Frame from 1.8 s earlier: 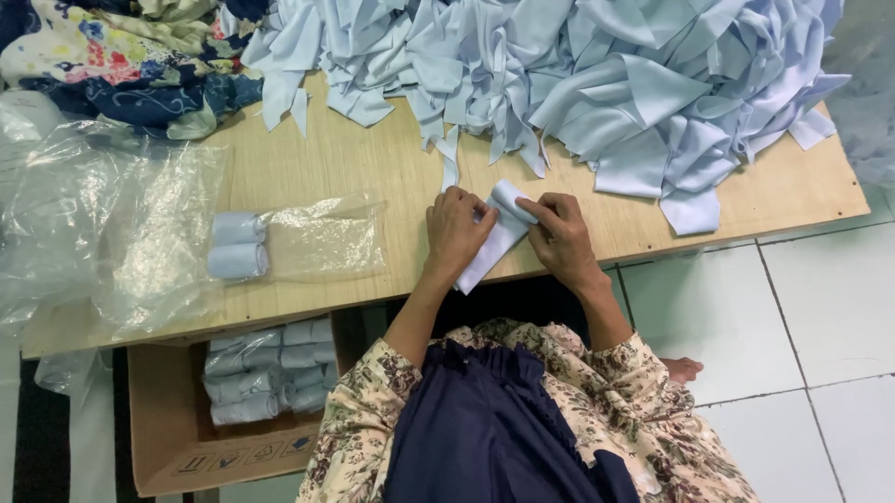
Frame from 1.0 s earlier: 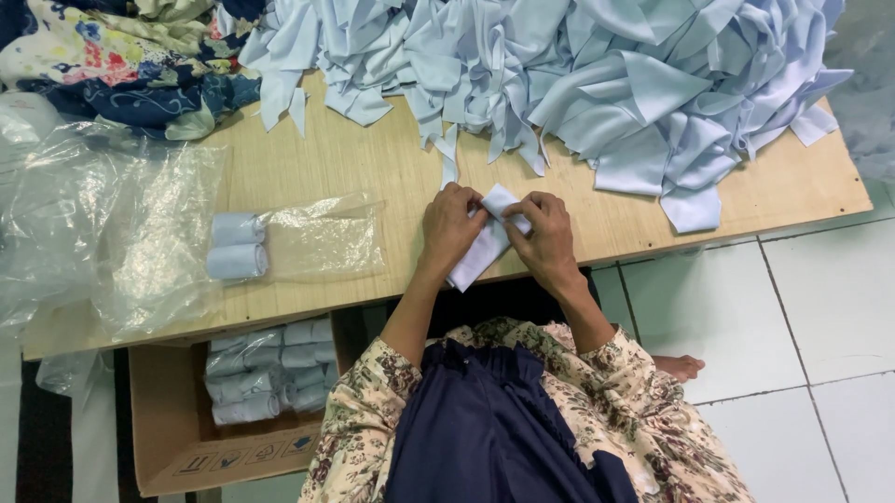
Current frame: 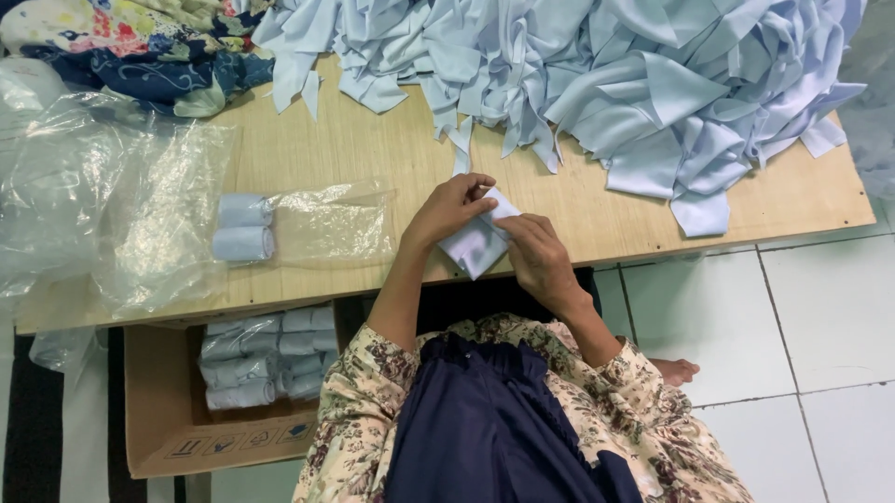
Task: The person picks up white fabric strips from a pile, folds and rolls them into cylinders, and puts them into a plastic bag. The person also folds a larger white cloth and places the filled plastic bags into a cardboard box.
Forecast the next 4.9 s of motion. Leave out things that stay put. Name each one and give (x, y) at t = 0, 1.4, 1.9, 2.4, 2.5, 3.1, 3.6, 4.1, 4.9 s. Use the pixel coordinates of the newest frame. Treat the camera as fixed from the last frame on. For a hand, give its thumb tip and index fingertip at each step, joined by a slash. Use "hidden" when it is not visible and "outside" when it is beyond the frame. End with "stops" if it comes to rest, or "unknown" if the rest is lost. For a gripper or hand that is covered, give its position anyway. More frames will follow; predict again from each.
pale blue fabric roll: (482, 235) (498, 214) (491, 215) (489, 218) (489, 219) (475, 224) (478, 232) (480, 239) (473, 246)
clear plastic bag with fabric rolls: (302, 225) (302, 225) (302, 225) (302, 225) (302, 225) (302, 225) (302, 225) (302, 225) (326, 231)
left hand: (494, 203)/(490, 186) (487, 232)/(476, 233) (475, 231)/(479, 228) (473, 238)/(476, 234) (474, 240)/(476, 235) (469, 249)/(473, 244) (466, 232)/(464, 209) (478, 246)/(471, 221) (397, 236)/(398, 238)
right hand: (512, 238)/(493, 221) (511, 219)/(519, 197) (509, 225)/(502, 211) (492, 228)/(498, 215) (490, 227)/(499, 212) (486, 234)/(479, 221) (490, 255)/(478, 243) (488, 247)/(490, 217) (484, 256)/(484, 230)

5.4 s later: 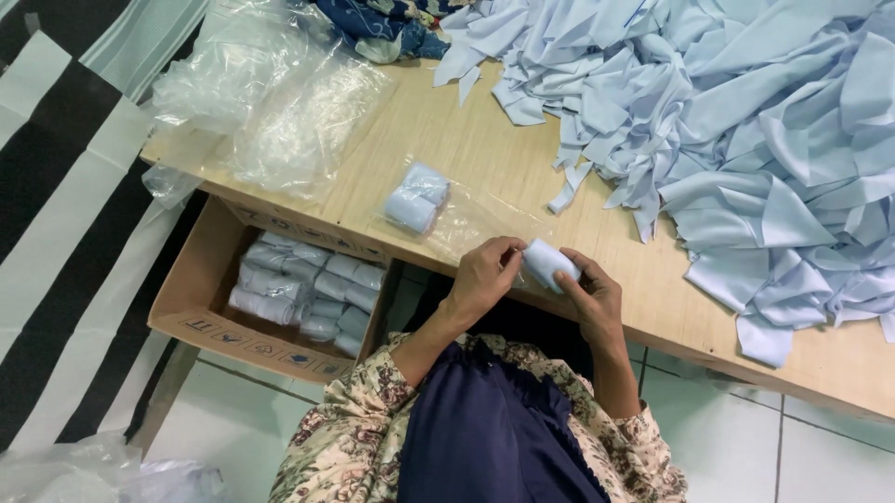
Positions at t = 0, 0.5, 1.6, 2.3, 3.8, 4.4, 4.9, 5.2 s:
pale blue fabric roll: (551, 265) (536, 240) (476, 199) (448, 156) stops
clear plastic bag with fabric rolls: (464, 225) (462, 223) (454, 213) (453, 208) (429, 181) stops
pale blue fabric strip: hidden hidden hidden hidden (768, 240) (751, 239) (742, 241) (686, 267)
crumpled pale blue fabric scrap: hidden hidden hidden hidden hidden (616, 194) (593, 140) (575, 148)
left hand: (520, 253)/(524, 246) (534, 258)/(533, 253) (520, 237)/(526, 230) (498, 221)/(500, 203) (691, 274)/(730, 208) (635, 176)/(642, 151) (628, 163)/(653, 121) (629, 281)/(689, 272)
right hand: (555, 274)/(565, 251) (540, 254)/(556, 233) (515, 216)/(554, 178) (519, 211)/(526, 174) (753, 245)/(761, 237) (745, 246)/(788, 227) (703, 279)/(714, 279) (693, 305)/(680, 297)

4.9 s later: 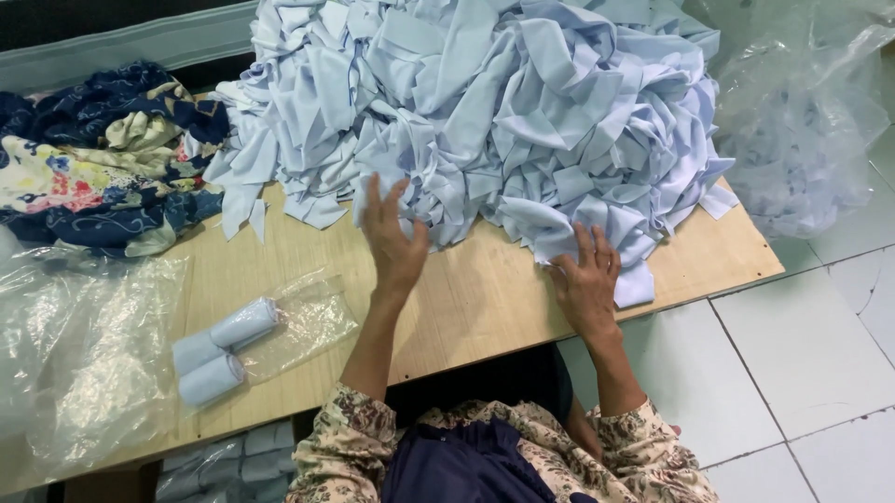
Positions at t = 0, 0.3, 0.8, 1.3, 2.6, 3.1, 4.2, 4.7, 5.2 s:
pale blue fabric strip: (545, 231) (509, 289) (489, 321) (463, 327) (517, 245) stops
wide pale blue cloth: hidden hidden hidden hidden hidden (454, 293) (472, 317) stops
crumpled pale blue fabric scrap: (396, 200) (386, 216) stops
left hand: (416, 222)/(407, 181) (493, 308)/(527, 277) (442, 348)/(443, 321) (403, 339)/(413, 321) (425, 245)/(433, 237) (450, 301)/(450, 287) (388, 297)/(382, 301) (379, 292)/(372, 273) (425, 301)/(421, 294)
right hand: (549, 268)/(556, 263) (541, 310)/(528, 309) (552, 293)/(550, 275) (529, 308)/(523, 273) (478, 164)/(473, 170) (471, 297)/(460, 286) (550, 265)/(551, 270) (544, 274)/(545, 251) (514, 268)/(515, 264)

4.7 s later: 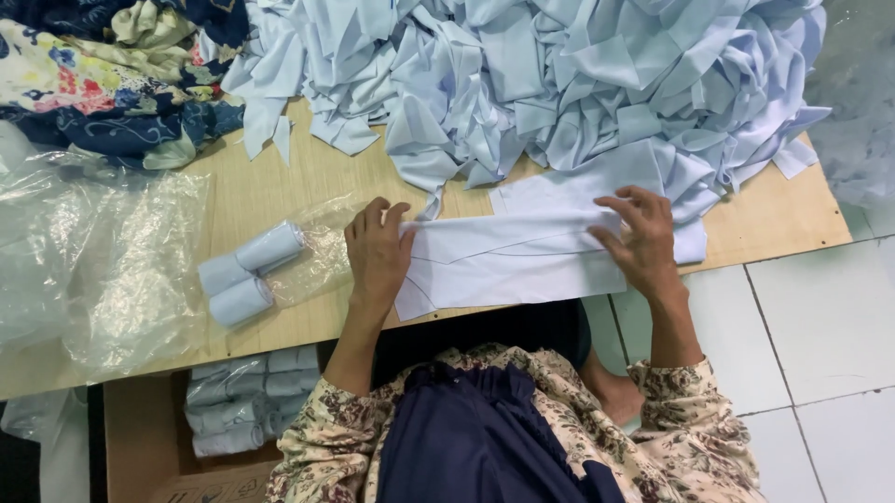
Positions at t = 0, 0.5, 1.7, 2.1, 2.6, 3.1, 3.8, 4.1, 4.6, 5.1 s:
wide pale blue cloth: (510, 260) (505, 259) (503, 259) (501, 259) (507, 270) (504, 257) (503, 252) (505, 251) (510, 254) (479, 254)
left hand: (411, 229)/(405, 208) (459, 243)/(454, 235) (459, 262)/(458, 251) (453, 324)/(450, 293) (445, 317)/(444, 314) (435, 272)/(432, 271) (466, 262)/(471, 254) (515, 266)/(516, 250) (529, 266)/(530, 242) (505, 244)/(512, 230)
right hand: (592, 224)/(598, 199) (559, 215)/(561, 210) (560, 249)/(556, 232) (557, 302)/(554, 275) (590, 293)/(585, 285) (599, 245)/(600, 244) (600, 234)/(613, 215) (599, 236)/(614, 220) (599, 239)/(612, 236) (517, 235)/(520, 206)

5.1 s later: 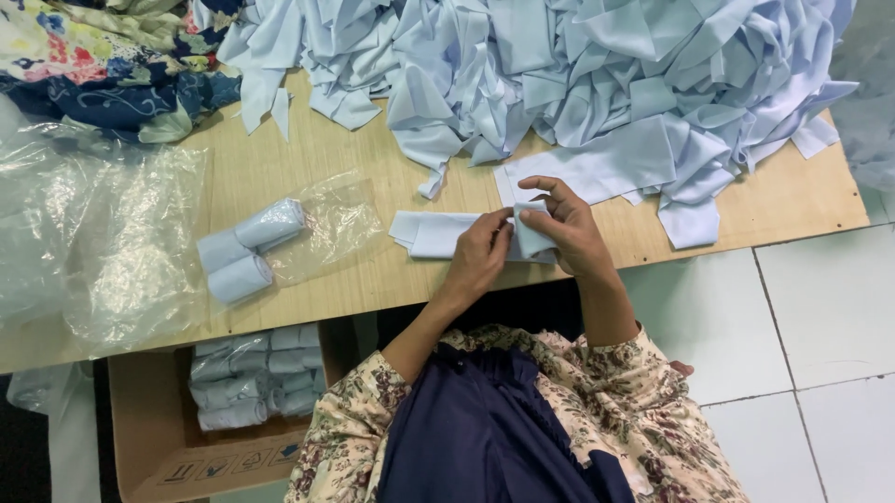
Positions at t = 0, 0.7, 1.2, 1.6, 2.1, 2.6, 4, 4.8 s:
left hand: (509, 225)/(517, 210) (473, 235)/(475, 211) (494, 234)/(503, 215) (524, 265)/(530, 240) (512, 311)/(508, 277) (500, 307)/(499, 285) (488, 286)/(481, 273) (472, 254)/(465, 243)
right hand: (522, 216)/(525, 185) (560, 214)/(557, 198) (539, 243)/(556, 221) (541, 246)/(529, 241) (532, 291)/(518, 276) (513, 296)/(503, 287) (508, 279)/(497, 258) (496, 245)/(499, 229)

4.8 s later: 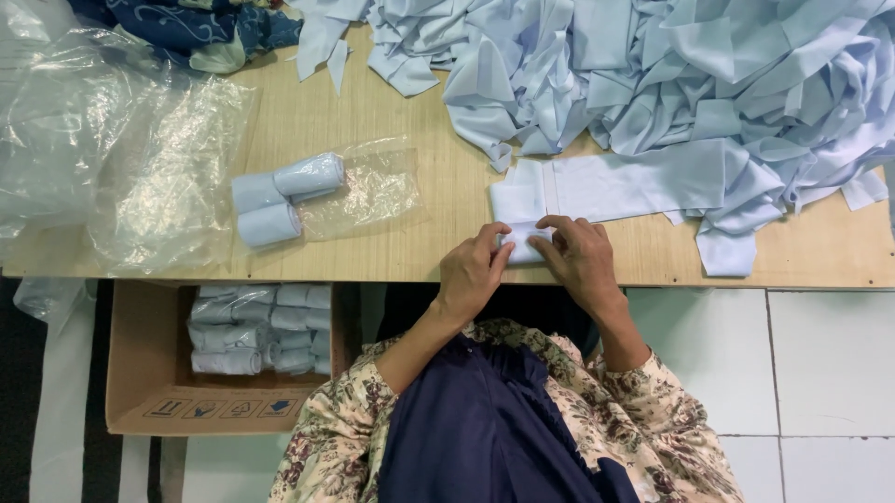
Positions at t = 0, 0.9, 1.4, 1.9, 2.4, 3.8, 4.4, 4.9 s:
clear plastic bag with fabric rolls: (326, 193) (326, 193) (326, 193) (326, 193) (326, 193) (336, 203) (358, 228) (361, 231)
wide pale blue cloth: (522, 224) (523, 227) (522, 223) (523, 224) (523, 209) (499, 244) (463, 235) (401, 246)
left hand: (510, 245)/(505, 232) (517, 247)/(510, 229) (517, 230)/(514, 226) (517, 247)/(515, 224) (516, 208)/(501, 194) (416, 223)/(411, 223) (444, 258)/(437, 259) (427, 276)/(427, 264)
right hand: (532, 240)/(539, 225) (540, 246)/(545, 228) (536, 229)/(537, 222) (534, 249)/(538, 226) (535, 214)/(545, 191) (507, 247)/(517, 238) (472, 238)/(483, 229) (422, 239)/(429, 229)

